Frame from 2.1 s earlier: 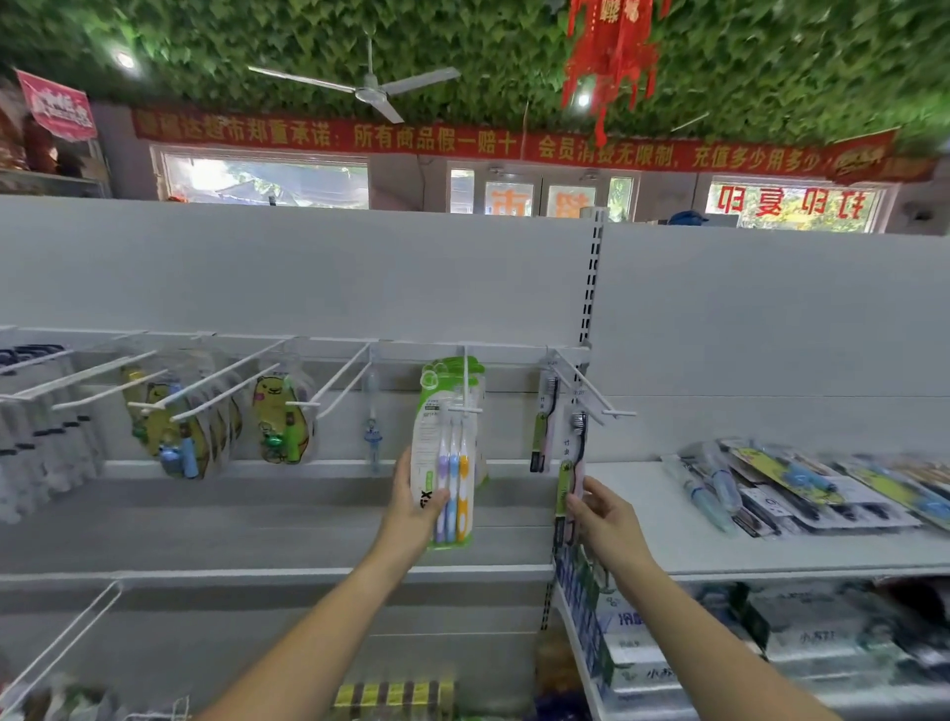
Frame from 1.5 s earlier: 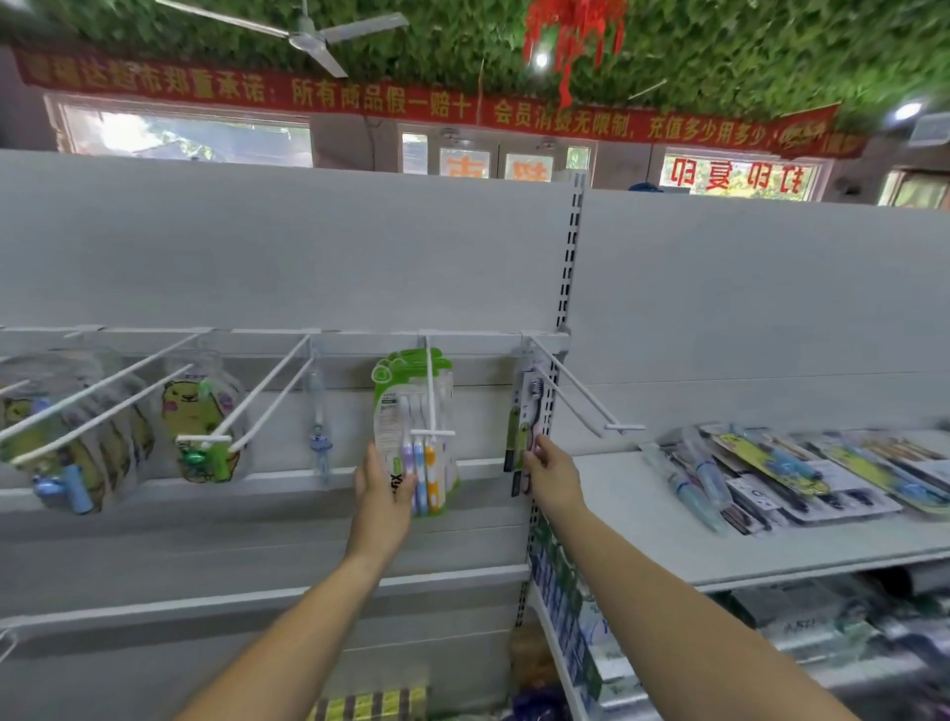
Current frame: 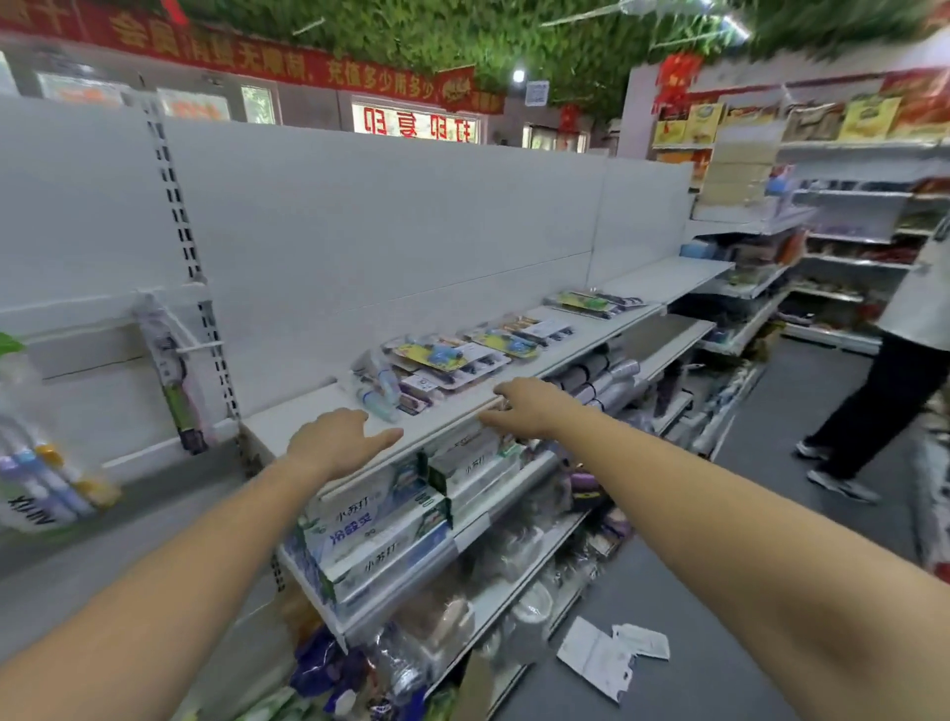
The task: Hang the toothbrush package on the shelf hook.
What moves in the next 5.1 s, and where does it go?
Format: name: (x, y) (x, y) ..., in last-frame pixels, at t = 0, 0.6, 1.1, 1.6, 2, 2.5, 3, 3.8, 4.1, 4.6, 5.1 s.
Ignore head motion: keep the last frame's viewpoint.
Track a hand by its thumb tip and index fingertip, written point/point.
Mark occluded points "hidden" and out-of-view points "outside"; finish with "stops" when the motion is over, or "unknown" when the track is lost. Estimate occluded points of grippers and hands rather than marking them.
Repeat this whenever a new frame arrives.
white six-toothbrush pack: (537, 329) (537, 329) (537, 329) (537, 329) (537, 329) (536, 330) (534, 330) (543, 302) (553, 301) (594, 459) outside
yellow children's pack with green toothbrush: (585, 302) (585, 302) (585, 302) (585, 302) (585, 302) (577, 301) (581, 297) (582, 275) (577, 270) (570, 390) (599, 604)
left hand: (402, 428)/(364, 416) (581, 361)/(542, 356) (540, 321)/(507, 327) (526, 308)/(499, 318) (553, 311)/(522, 320) (555, 322)/(504, 327) (547, 326)/(497, 317) (546, 302)/(516, 296) (556, 307)/(529, 297) (622, 477)/(583, 477) outside
right hand: (478, 414)/(497, 390) (624, 358)/(629, 343) (594, 318)/(596, 306) (585, 302)/(585, 294) (599, 291)/(613, 292) (581, 303)/(583, 297) (582, 298)/(591, 298) (591, 284)/(582, 278) (593, 282)/(578, 275) (601, 400)/(579, 387) (654, 593)/(590, 599)

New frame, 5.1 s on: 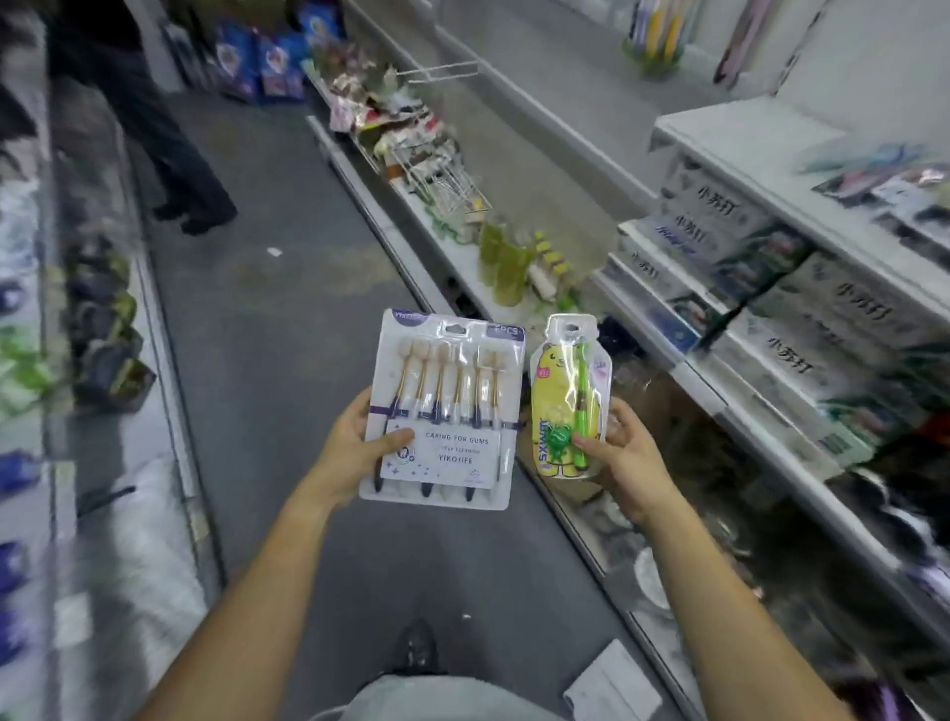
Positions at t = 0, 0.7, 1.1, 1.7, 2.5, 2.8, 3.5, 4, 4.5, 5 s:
white six-toothbrush pack: (444, 410) (336, 318) (306, 223) (283, 112) (339, 3) outside outside outside outside outside
yellow children's pack with green toothbrush: (570, 398) (436, 306) (396, 201) (356, 106) (404, 30) outside outside outside outside outside
left hand: (416, 439)/(404, 395) (321, 322)/(307, 318) (291, 234)/(278, 216) (263, 116)/(264, 107) outside/(335, 10) outside outside outside outside outside
right hand: (564, 439)/(582, 408) (443, 331)/(449, 312) (391, 207)/(410, 220) (339, 107)/(372, 125) (378, 29)/(422, 59) (392, 2)/outside outside outside outside outside

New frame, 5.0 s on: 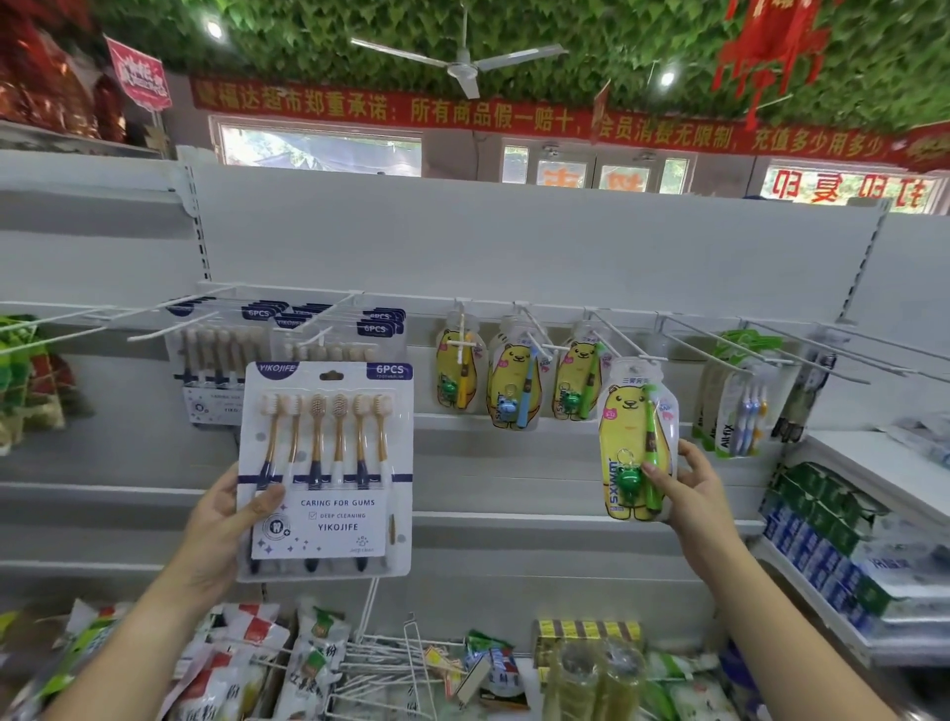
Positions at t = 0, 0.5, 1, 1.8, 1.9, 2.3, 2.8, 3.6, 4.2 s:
white six-toothbrush pack: (327, 470) (320, 467) (309, 441) (310, 414) (323, 404) (331, 387) (339, 396) (342, 392) hidden
yellow children's pack with green toothbrush: (638, 442) (630, 436) (631, 433) (623, 421) (622, 415) (617, 403) (605, 402) stops
left hand: (284, 495)/(285, 462) (281, 489)/(280, 454) (275, 460)/(268, 435) (285, 422)/(276, 407) (289, 414)/(284, 398) (304, 404)/(291, 396) (313, 412)/(280, 408) (514, 443)/(516, 450) outside
right hand: (633, 461)/(653, 443) (617, 457)/(640, 435) (627, 463)/(644, 436) (617, 424)/(652, 416) (621, 428)/(653, 413) (621, 419)/(649, 403) (611, 430)/(635, 428) (695, 502)/(727, 477) outside

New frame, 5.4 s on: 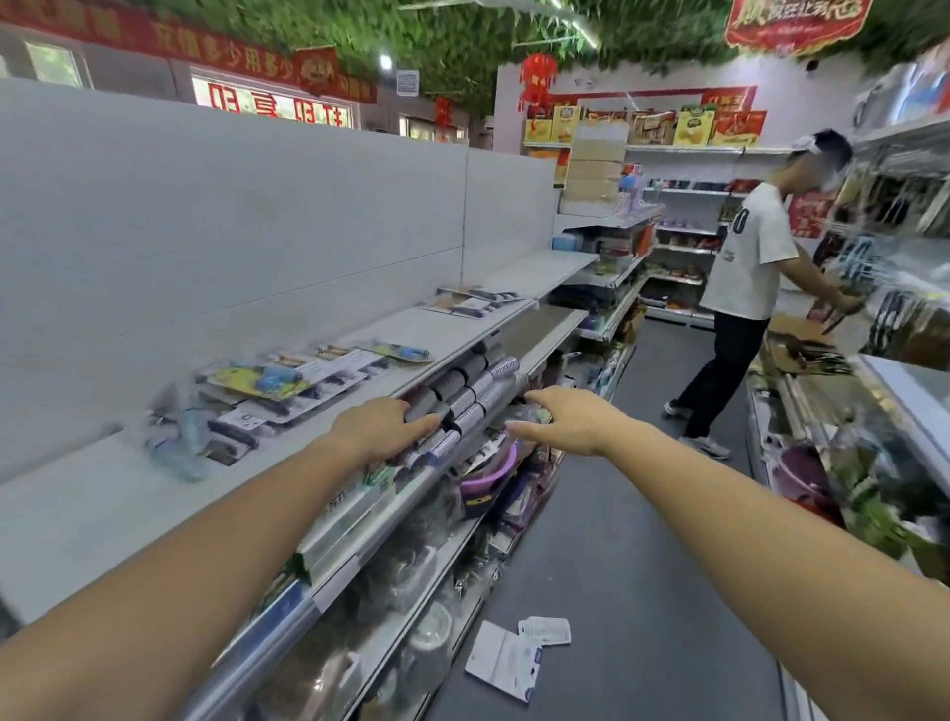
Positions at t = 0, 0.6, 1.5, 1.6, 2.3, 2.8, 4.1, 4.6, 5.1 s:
white six-toothbrush pack: (457, 306) (457, 306) (457, 306) (457, 306) (465, 301) (457, 298) (517, 582) outside outside
white six-toothbrush pack: (484, 296) (484, 296) (484, 296) (484, 296) (490, 291) (486, 287) (465, 481) outside outside
left hand: (450, 414)/(402, 439) (487, 330)/(453, 333) (459, 302)/(438, 324) (462, 299)/(440, 324) (474, 299)/(461, 302) (469, 296)/(444, 293) (568, 575)/(524, 634) outside outside
right hand: (509, 424)/(529, 389) (549, 326)/(550, 306) (506, 282)/(514, 288) (500, 283)/(508, 289) (506, 291)/(508, 287) (501, 284)/(502, 288) (504, 452)/(470, 448) (548, 658)/(512, 676) outside

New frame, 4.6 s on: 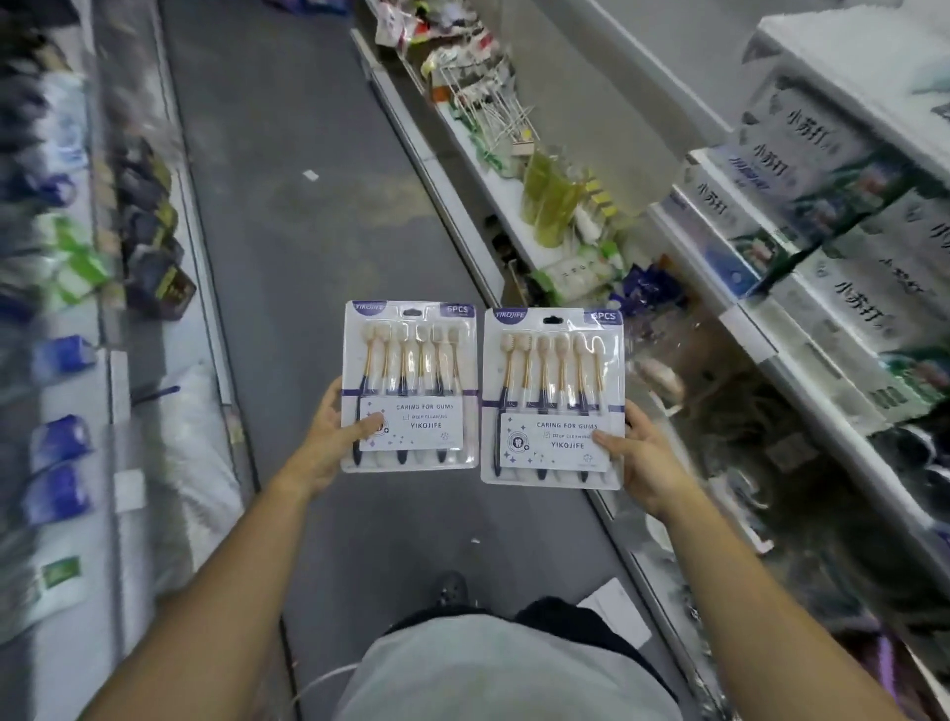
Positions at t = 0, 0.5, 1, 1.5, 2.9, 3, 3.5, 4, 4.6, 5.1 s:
white six-toothbrush pack: (410, 387) (370, 313) (331, 188) (285, 93) outside outside outside outside outside outside
white six-toothbrush pack: (552, 397) (494, 303) (442, 177) (388, 99) outside outside outside outside outside outside
left hand: (382, 426)/(366, 383) (352, 336)/(333, 316) (319, 202)/(294, 192) (269, 107)/(259, 95) outside outside outside outside outside outside
right hand: (586, 441)/(591, 407) (521, 318)/(523, 297) (464, 173)/(467, 171) (406, 97)/(408, 86) outside outside outside outside outside outside

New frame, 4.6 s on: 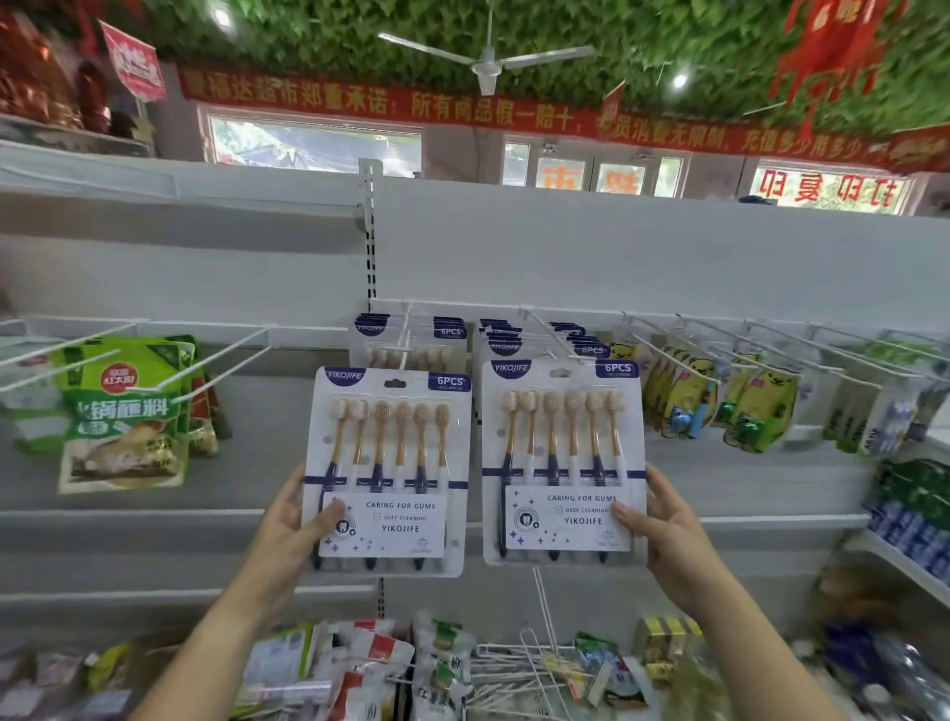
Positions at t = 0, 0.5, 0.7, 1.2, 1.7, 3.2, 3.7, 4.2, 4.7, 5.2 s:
white six-toothbrush pack: (387, 471) (402, 463) (401, 468) (403, 483) (395, 429) (411, 391) hidden hidden hidden hidden
white six-toothbrush pack: (564, 462) (571, 454) (571, 454) (567, 450) (564, 437) (545, 417) (545, 417) hidden hidden hidden
left hand: (356, 515)/(338, 462) (373, 488)/(346, 451) (358, 507)/(347, 459) (361, 520)/(337, 467) (365, 453)/(345, 422) (516, 495)/(483, 502) outside/(943, 552) outside outside outside
right hand: (605, 510)/(614, 462) (613, 501)/(617, 453) (612, 498)/(616, 453) (604, 493)/(609, 449) (602, 456)/(609, 435) (768, 565)/(813, 562) outside outside outside outside

